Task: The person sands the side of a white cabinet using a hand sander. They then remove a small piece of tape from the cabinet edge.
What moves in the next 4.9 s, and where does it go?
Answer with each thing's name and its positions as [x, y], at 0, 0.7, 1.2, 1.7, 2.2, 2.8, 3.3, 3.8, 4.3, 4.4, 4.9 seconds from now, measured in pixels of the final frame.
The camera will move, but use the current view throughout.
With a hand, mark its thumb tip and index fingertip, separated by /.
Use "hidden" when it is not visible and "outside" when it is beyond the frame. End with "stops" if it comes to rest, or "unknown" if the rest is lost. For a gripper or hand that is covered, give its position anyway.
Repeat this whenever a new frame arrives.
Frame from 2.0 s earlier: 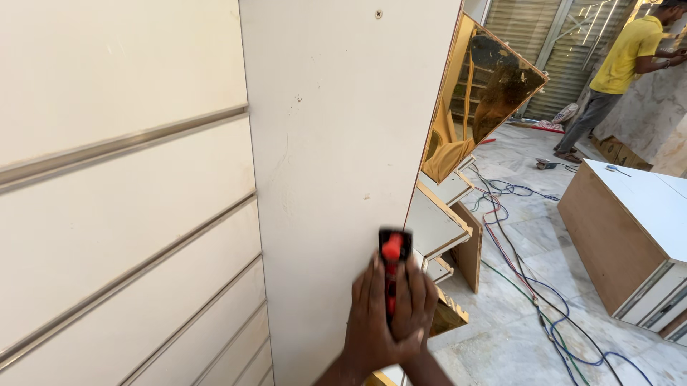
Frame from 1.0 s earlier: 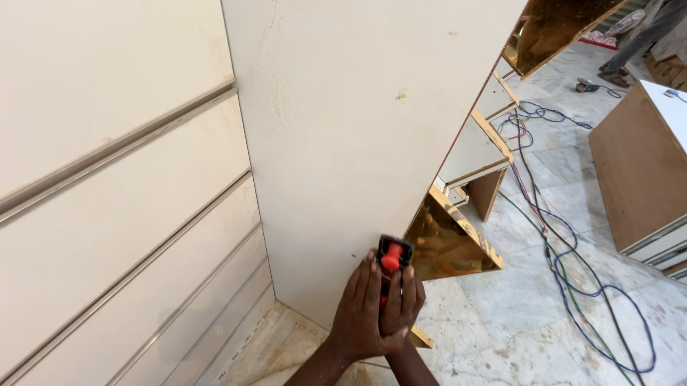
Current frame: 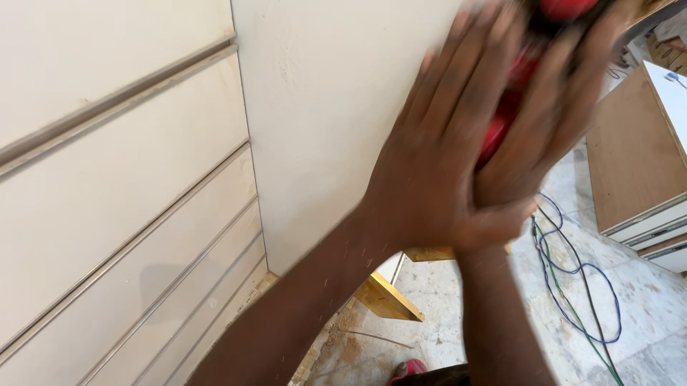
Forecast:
red and black hand plane: [528, 66] [419, 230] [521, 82] [399, 258] [549, 54] [405, 255] outside [410, 257] outside outside [462, 215]
left hand: [525, 205]/[485, 63] [444, 287]/[403, 215] [533, 213]/[487, 71] [421, 305]/[388, 242] [574, 165]/outside [426, 305]/[394, 239] [664, 95]/outside [438, 308]/[407, 236] outside outside [477, 295]/[446, 200]
right hand: [451, 135]/[492, 104] [401, 224]/[429, 210] [472, 129]/[532, 103] [394, 251]/[419, 239] [457, 145]/[511, 113] [401, 241]/[432, 229] [521, 42]/outside [415, 235]/[438, 220] [546, 16]/outside outside [427, 231]/[464, 215]

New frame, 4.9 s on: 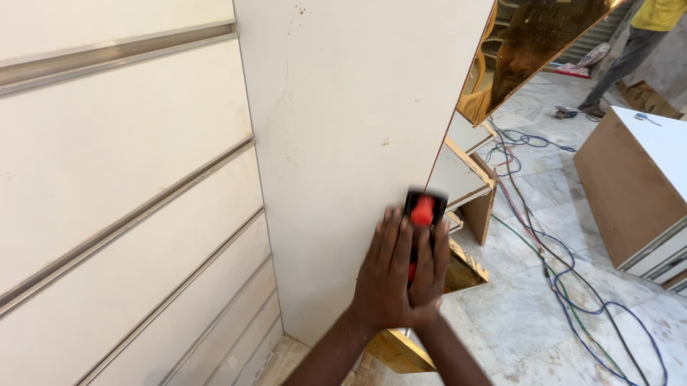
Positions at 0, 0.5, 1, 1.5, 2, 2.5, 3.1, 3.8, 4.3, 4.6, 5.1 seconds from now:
red and black hand plane: [420, 236] [541, 15] [415, 358] [406, 379] outside outside [430, 258] [404, 234] [388, 298] [408, 221] [386, 289]
left hand: [443, 299]/[402, 224] [570, 24]/outside [397, 324]/[395, 317] [394, 354]/[389, 346] outside/[403, 363] outside [430, 295]/[391, 257] [407, 251]/[376, 224] [389, 307]/[368, 287] [417, 249]/[381, 216] [393, 300]/[365, 274]
right hand: [400, 254]/[422, 236] [472, 72]/[515, 32] [433, 357]/[403, 345] [427, 379]/[396, 381] outside outside [408, 264]/[457, 227] [383, 235]/[417, 215] [369, 299]/[394, 285] [397, 231]/[423, 205] [366, 286]/[385, 273]

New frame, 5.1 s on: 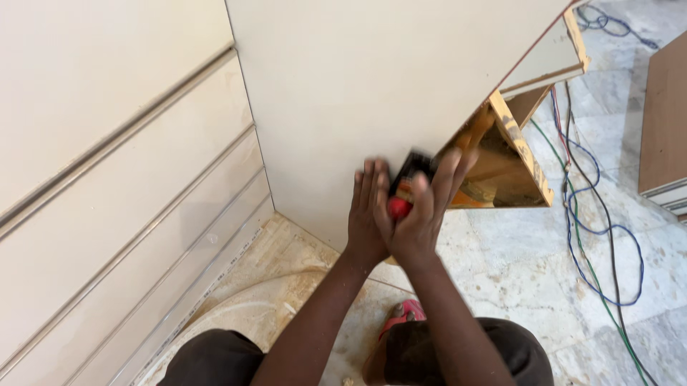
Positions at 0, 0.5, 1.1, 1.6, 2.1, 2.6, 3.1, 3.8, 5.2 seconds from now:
red and black hand plane: [407, 193] [458, 119] [414, 191] [443, 136] [428, 142] [415, 190] [473, 92] [399, 200] outside
left hand: [411, 205]/[379, 167] [458, 157]/[414, 100] [418, 206]/[383, 173] [454, 167]/[409, 112] [437, 168]/[399, 112] [427, 208]/[391, 162] [482, 143]/[430, 65] [415, 216]/[380, 178] [541, 92]/outside
right hand: [380, 185]/[417, 175] [437, 120]/[508, 77] [387, 190]/[427, 179] [421, 123]/[482, 89] [403, 124]/[459, 86] [390, 181]/[433, 160] [443, 101]/[528, 38] [378, 196]/[410, 181] outside

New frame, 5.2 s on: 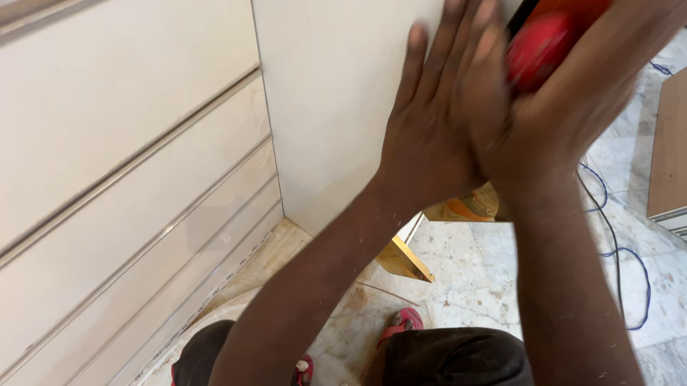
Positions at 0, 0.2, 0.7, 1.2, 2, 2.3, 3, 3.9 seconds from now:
red and black hand plane: [542, 41] [450, 153] [387, 217] [554, 18] [410, 256] [410, 298] [426, 275] [422, 265]
left hand: [510, 123]/[477, 32] [463, 174]/[427, 119] [403, 237]/[382, 205] [531, 120]/[488, 21] [391, 280]/[388, 240] [380, 293]/[402, 272] [448, 205]/[425, 204] [428, 237]/[402, 209]
right hand: [500, 51]/outside [432, 141]/[473, 104] [369, 223]/[377, 207] [502, 45]/outside [389, 267]/[410, 237] [403, 311]/[418, 274] [435, 297]/[421, 278] [416, 296]/[432, 266]

